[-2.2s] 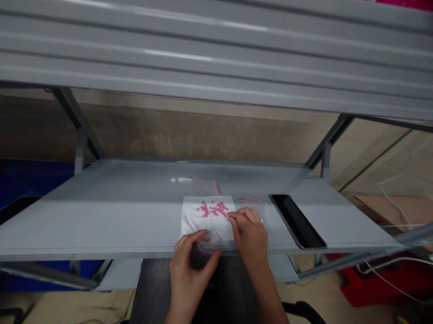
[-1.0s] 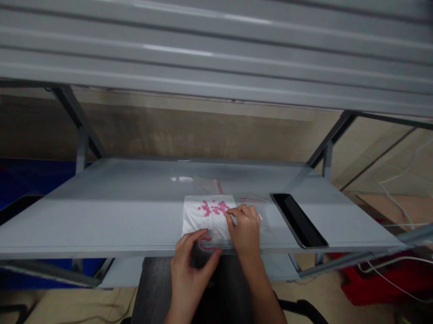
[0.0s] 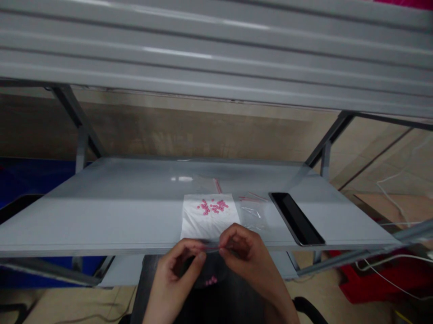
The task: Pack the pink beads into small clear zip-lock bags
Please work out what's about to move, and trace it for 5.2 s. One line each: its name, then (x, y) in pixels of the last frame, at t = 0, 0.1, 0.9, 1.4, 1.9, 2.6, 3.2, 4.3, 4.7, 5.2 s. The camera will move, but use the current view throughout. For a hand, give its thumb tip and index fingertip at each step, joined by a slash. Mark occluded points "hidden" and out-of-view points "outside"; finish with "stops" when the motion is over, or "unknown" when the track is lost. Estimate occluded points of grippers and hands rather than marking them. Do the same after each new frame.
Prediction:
small clear zip-lock bag: (210, 264) (210, 262) (205, 255) (195, 256) (162, 238) (168, 221) stops
small clear zip-lock bag: (252, 213) (252, 213) (252, 213) (252, 213) (252, 213) (252, 213) (270, 223) (201, 311) (211, 321) (210, 319)
left hand: (203, 252)/(205, 252) (200, 252)/(201, 258) (193, 250)/(194, 258) (187, 252)/(188, 259) (147, 220)/(149, 225) (160, 204)/(156, 195) (244, 207)/(251, 208) (184, 258)/(177, 241) (213, 281)/(208, 312) (195, 287)/(193, 303)
right hand: (222, 252)/(223, 249) (221, 253)/(224, 246) (211, 271)/(206, 240) (198, 247)/(193, 252) (171, 217)/(158, 217) (231, 217)/(215, 208) (260, 213)/(254, 207) (222, 270)/(228, 276) (203, 303)/(214, 302) (217, 280)/(220, 295)

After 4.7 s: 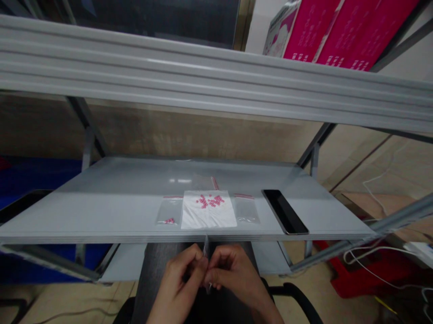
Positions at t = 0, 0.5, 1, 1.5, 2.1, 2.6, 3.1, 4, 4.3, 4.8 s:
small clear zip-lock bag: (206, 261) (205, 258) (204, 258) (201, 240) stops
left hand: (209, 256)/(205, 280) (194, 261)/(192, 273) (214, 268)/(205, 240) (207, 241)/(196, 229) stops
right hand: (200, 275)/(210, 276) (213, 257)/(215, 268) (215, 250)/(219, 259) (221, 206)/(217, 206) (218, 205)/(215, 206) (217, 211)/(214, 213) (216, 204)/(213, 206) (208, 205)/(205, 207) (207, 205)/(204, 208) (206, 226)/(203, 229)

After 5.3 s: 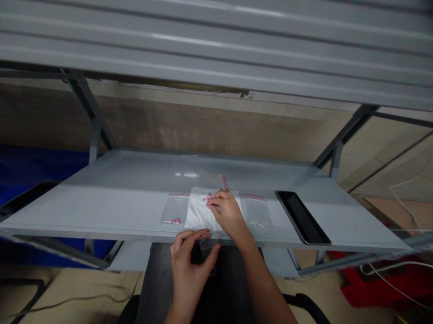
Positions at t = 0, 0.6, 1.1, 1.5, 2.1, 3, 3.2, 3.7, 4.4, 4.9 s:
small clear zip-lock bag: (208, 246) (208, 245) (210, 248) (217, 267) (216, 266) (208, 270) (208, 271) (209, 278) (201, 275) (179, 256)
left hand: (214, 244)/(208, 232) (214, 243)/(206, 232) (217, 253)/(205, 233) (209, 252)/(210, 254) (201, 259)/(194, 274) (207, 262)/(210, 272) (206, 264)/(207, 277) (206, 271)/(207, 286) (191, 263)/(191, 266) (173, 233)/(172, 236)
right hand: (210, 204)/(205, 206) (214, 234)/(209, 236) (223, 248)/(219, 251) (235, 255)/(231, 261) (233, 256)/(237, 253) (226, 256)/(231, 266) (227, 258)/(233, 267) (216, 275)/(214, 279) (213, 260)/(212, 274) (189, 232)/(185, 241)

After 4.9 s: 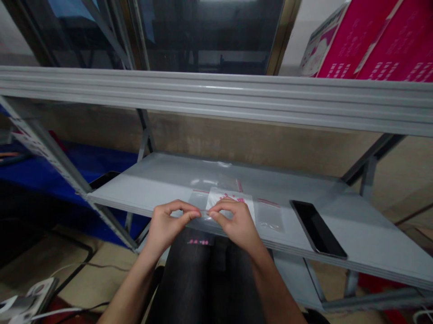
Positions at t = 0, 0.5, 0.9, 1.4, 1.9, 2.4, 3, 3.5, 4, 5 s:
small clear zip-lock bag: (201, 229) (199, 196) stops
small clear zip-lock bag: (270, 216) (270, 216) (270, 216) (275, 223) (250, 254) (237, 258) (236, 266) (238, 264) (230, 242) (230, 234)
left hand: (198, 210)/(197, 213) (199, 183)/(198, 183) (235, 204)/(239, 196) (266, 221)/(272, 222) (224, 250)/(241, 262) (224, 246)/(225, 250) (240, 262)/(236, 279) (243, 286)/(243, 240) (238, 246)/(234, 229) (238, 236)/(233, 224)
right hand: (209, 212)/(206, 217) (216, 189)/(208, 184) (281, 220)/(272, 211) (293, 228)/(288, 225) (273, 251)/(263, 247) (246, 265)/(248, 274) (236, 269)/(239, 278) (247, 263)/(247, 275) (254, 225)/(251, 232) (238, 224)/(235, 224)

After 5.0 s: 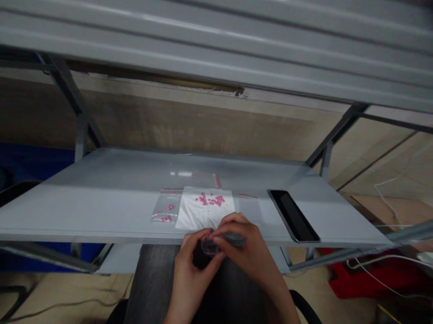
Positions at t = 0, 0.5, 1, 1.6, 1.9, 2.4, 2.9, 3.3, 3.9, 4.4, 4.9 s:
small clear zip-lock bag: (210, 247) (211, 246) (210, 246) (209, 247) (209, 247) (210, 247) (208, 247) (212, 255) (216, 272) (211, 267) (208, 273)
left hand: (219, 249)/(212, 233) (219, 249)/(213, 234) (218, 249)/(214, 234) (216, 249)/(213, 234) (217, 250)/(213, 235) (217, 251)/(213, 235) (215, 249)/(213, 234) (216, 262)/(208, 234) (204, 266)/(202, 278) (203, 278)/(208, 259) (195, 266)/(206, 274)
right hand: (218, 235)/(215, 238) (223, 204)/(222, 206) (223, 220)/(219, 220) (224, 208)/(222, 210) (220, 225)/(216, 228) (223, 201)/(220, 203) (214, 241)/(211, 242) (228, 260)/(224, 261) (232, 261)/(237, 255) (235, 262)/(241, 269) (219, 266)/(219, 274)

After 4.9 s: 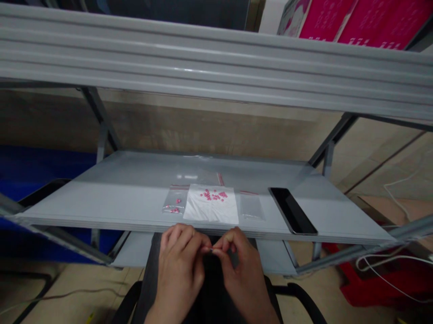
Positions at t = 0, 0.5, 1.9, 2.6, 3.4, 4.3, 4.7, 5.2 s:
small clear zip-lock bag: (210, 252) (204, 256) (176, 200) stops
small clear zip-lock bag: (251, 204) (251, 204) (251, 204) (249, 214) (214, 256) (222, 258) (215, 260) (211, 238)
left hand: (199, 245)/(208, 251) (194, 242)/(199, 250) (223, 202)/(227, 197) (229, 215)/(237, 215) (199, 245)/(199, 247) (217, 271)/(213, 253) (222, 272)/(221, 244) (217, 240)/(210, 226)
right hand: (220, 246)/(220, 252) (213, 247)/(206, 239) (246, 207)/(241, 201) (268, 229)/(272, 220) (221, 262)/(224, 271) (227, 263)/(228, 272) (227, 255)/(231, 269) (229, 199)/(227, 198)

